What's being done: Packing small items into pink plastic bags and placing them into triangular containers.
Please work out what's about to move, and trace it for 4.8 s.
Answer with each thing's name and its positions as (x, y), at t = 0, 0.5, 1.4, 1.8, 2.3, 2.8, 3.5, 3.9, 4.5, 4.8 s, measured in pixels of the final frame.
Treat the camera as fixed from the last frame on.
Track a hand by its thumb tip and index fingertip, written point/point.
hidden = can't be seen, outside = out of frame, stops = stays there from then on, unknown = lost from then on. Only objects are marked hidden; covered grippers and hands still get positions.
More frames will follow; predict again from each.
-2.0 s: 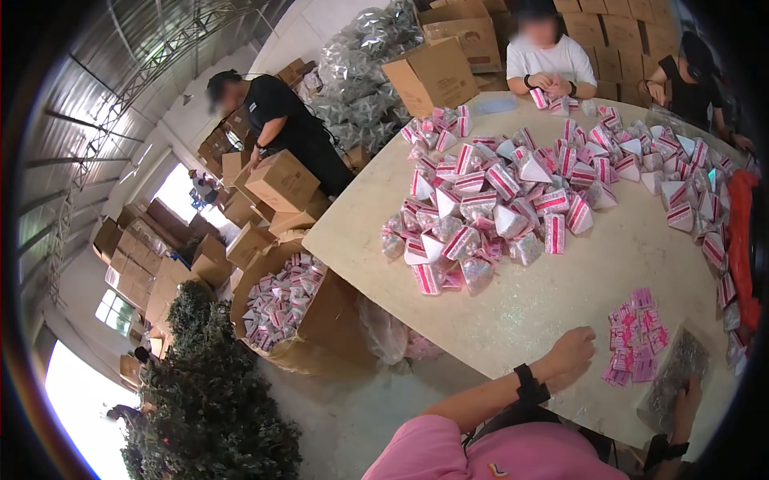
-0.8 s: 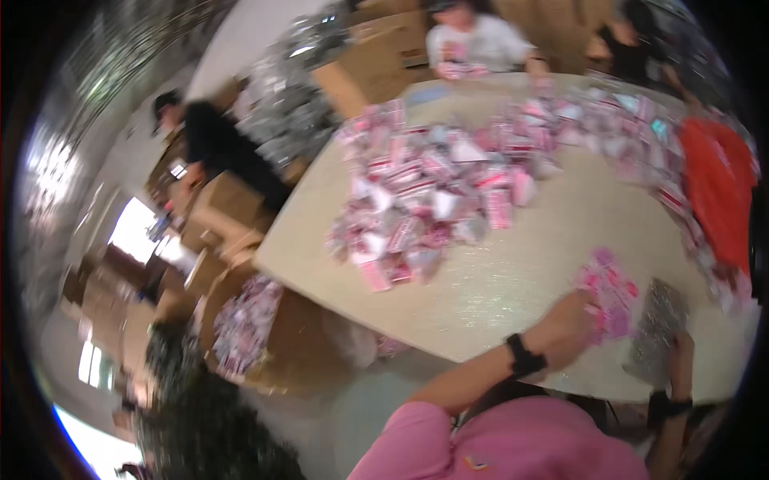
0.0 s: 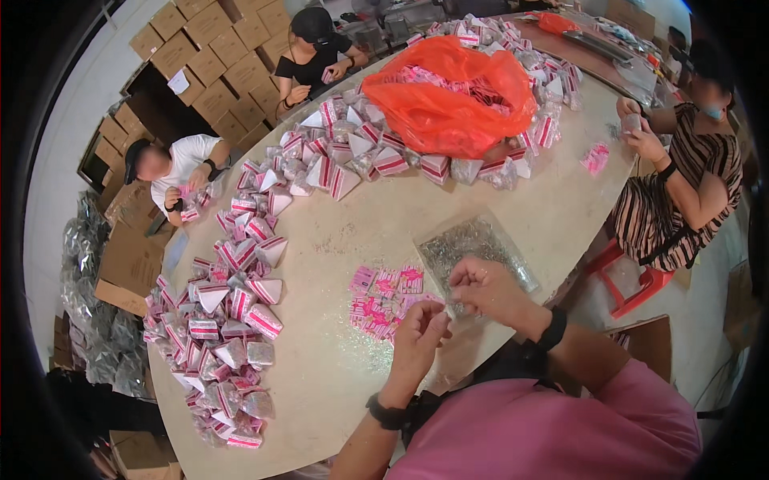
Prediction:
small pink paper tag: hidden hidden (366, 307) (369, 316) (398, 332) (417, 346) (433, 368) (441, 372) hidden hidden
left hand: (441, 314)/(442, 312) (433, 329)/(430, 326) (394, 336)/(375, 318) (378, 331)/(360, 312) (399, 345)/(387, 319) (396, 330)/(390, 328) (404, 365)/(398, 326) (393, 367)/(389, 367) (396, 351)/(398, 361) (357, 244)/(355, 243)
right hand: (453, 294)/(453, 286) (442, 310)/(441, 312) (449, 308)/(449, 309) (442, 308)/(442, 307) (411, 306)/(407, 305) (400, 317)/(398, 318) (397, 353)/(401, 359) (404, 360)/(402, 361) (409, 359)/(409, 352) (438, 326)/(431, 328)

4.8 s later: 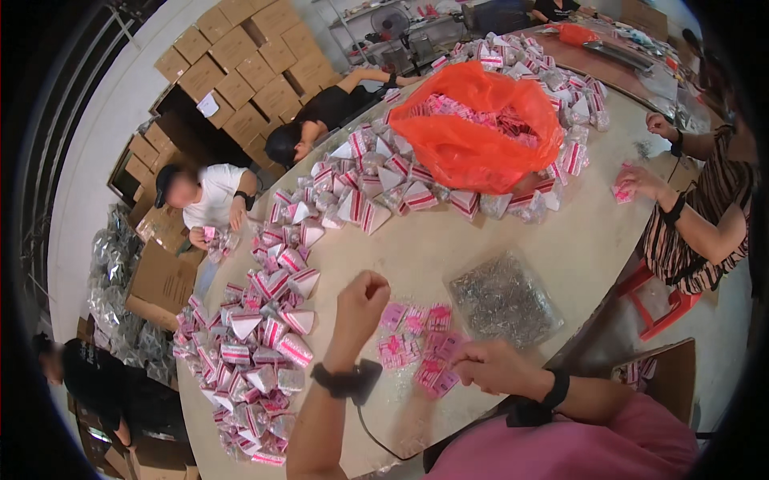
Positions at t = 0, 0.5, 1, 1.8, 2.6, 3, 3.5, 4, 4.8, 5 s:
pink and white cake-slice ornament: (464, 203) (447, 193) (436, 203) (331, 374) (327, 382) (324, 386) (325, 388) (328, 388) stops
small pink paper tag: hidden hidden hidden hidden (347, 385) (352, 378) (351, 377) (355, 372) (361, 377) (364, 377)
left hand: (384, 288)/(382, 287) (469, 216)/(469, 192) (442, 215)/(433, 194) (329, 396)/(333, 369) (346, 395)/(328, 385) (349, 396)/(323, 388) (355, 398)/(320, 389) (360, 395)/(322, 389) (364, 384)/(325, 384) (364, 384)/(326, 384)
right hand: (460, 369)/(453, 371) (513, 337)/(507, 337) (512, 334)/(506, 333) (366, 393)/(355, 386) (360, 388)/(354, 383) (364, 387)/(360, 382) (365, 387)/(364, 383) (373, 389)/(368, 384) (378, 379)/(371, 375) (371, 373)/(369, 370)

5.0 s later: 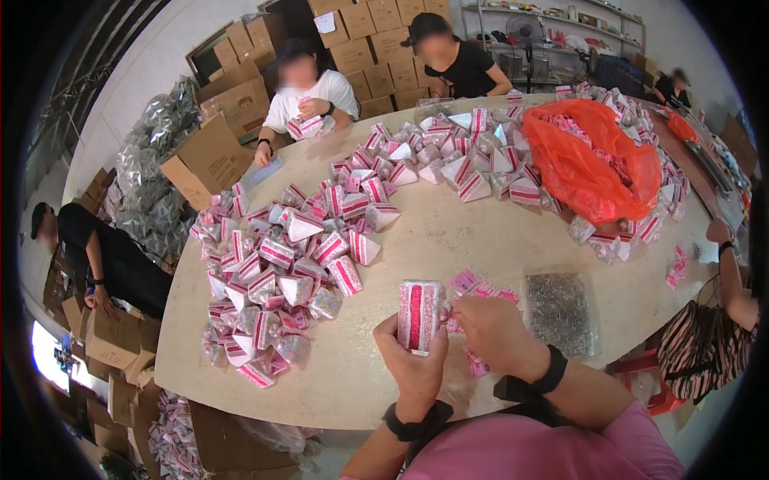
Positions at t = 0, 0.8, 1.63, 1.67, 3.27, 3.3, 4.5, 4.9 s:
pink and white cake-slice ornament: (421, 314) (427, 322) (422, 328) (423, 329) (442, 322) (439, 322) hidden (434, 320)
small pink paper tag: (453, 322) hidden (456, 310) (457, 310) hidden hidden (489, 365) (501, 377)
left hand: (442, 331)/(402, 316) (439, 341)/(406, 319) (438, 345)/(406, 328) (438, 345)/(406, 328) (458, 343)/(426, 322) (457, 342)/(424, 321) unknown
right hand: (463, 320)/(462, 316) (454, 324)/(455, 323) (459, 329)/(459, 327) (460, 330)/(461, 328) (475, 337)/(473, 329) (474, 338)/(471, 332) (476, 334)/(468, 339) (479, 332)/(473, 341)

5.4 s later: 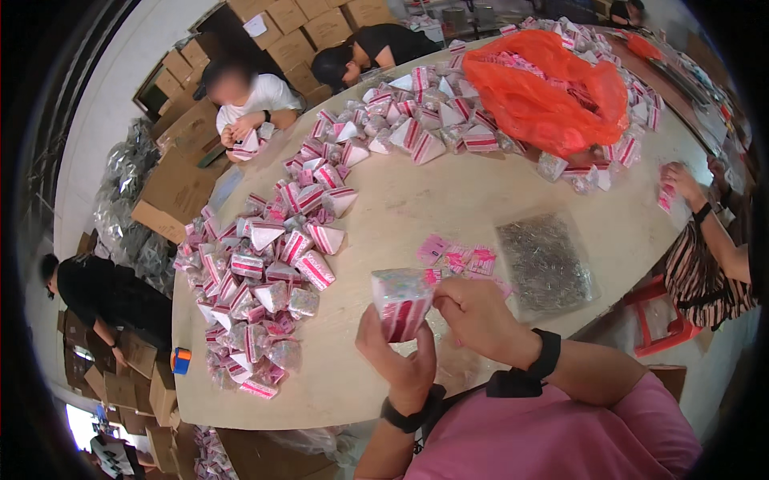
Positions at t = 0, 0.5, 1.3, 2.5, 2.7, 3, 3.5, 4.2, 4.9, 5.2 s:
pink and white cake-slice ornament: (401, 302) (424, 290) (401, 306) (392, 314) (393, 312) (393, 313) (394, 312) (405, 301) (380, 316) (309, 308)
small pink paper tag: hidden hidden hidden (462, 343) (468, 350) (471, 354) (473, 354) hidden hidden hidden
left hand: (418, 327)/(376, 308) (429, 316)/(394, 292) (415, 325)/(375, 311) (415, 328)/(371, 318) (416, 329)/(370, 318) (418, 330)/(369, 318) (420, 334)/(369, 318) (417, 322)/(376, 302) (398, 328)/(367, 317) (314, 327)/(308, 319)
right hand: (441, 303)/(446, 308) (445, 294)/(445, 297) (430, 303)/(432, 301) (428, 316)/(426, 323) (429, 315)/(430, 322) (428, 314)/(428, 320) (432, 313)/(432, 318) (435, 297)/(432, 300) (407, 312)/(398, 284) (428, 317)/(421, 302)

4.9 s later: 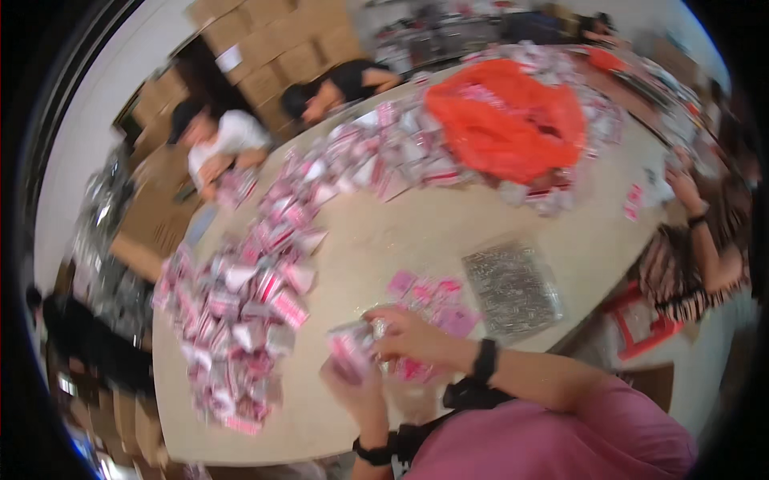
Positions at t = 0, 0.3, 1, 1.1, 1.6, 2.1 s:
clear tray of metal pins: (513, 289) (513, 289) (506, 289) (516, 292) (545, 264) (545, 264)
pink and white cake-slice ornament: (352, 349) (284, 345) (278, 341) (278, 341) (278, 341) hidden
pile of pink paper tags: (429, 308) (429, 308) (437, 310) (434, 312) (410, 311) (369, 259)
left hand: (369, 360)/(339, 352) (290, 363)/(284, 356) (470, 377)/(468, 344) (481, 377)/(486, 344) (402, 328)/(390, 294) (329, 255)/(322, 230)
right hand: (375, 345)/(366, 319) (395, 348)/(389, 335) (548, 289)/(549, 289) (558, 286)/(558, 286) (546, 251)/(546, 234) (350, 178)/(360, 174)

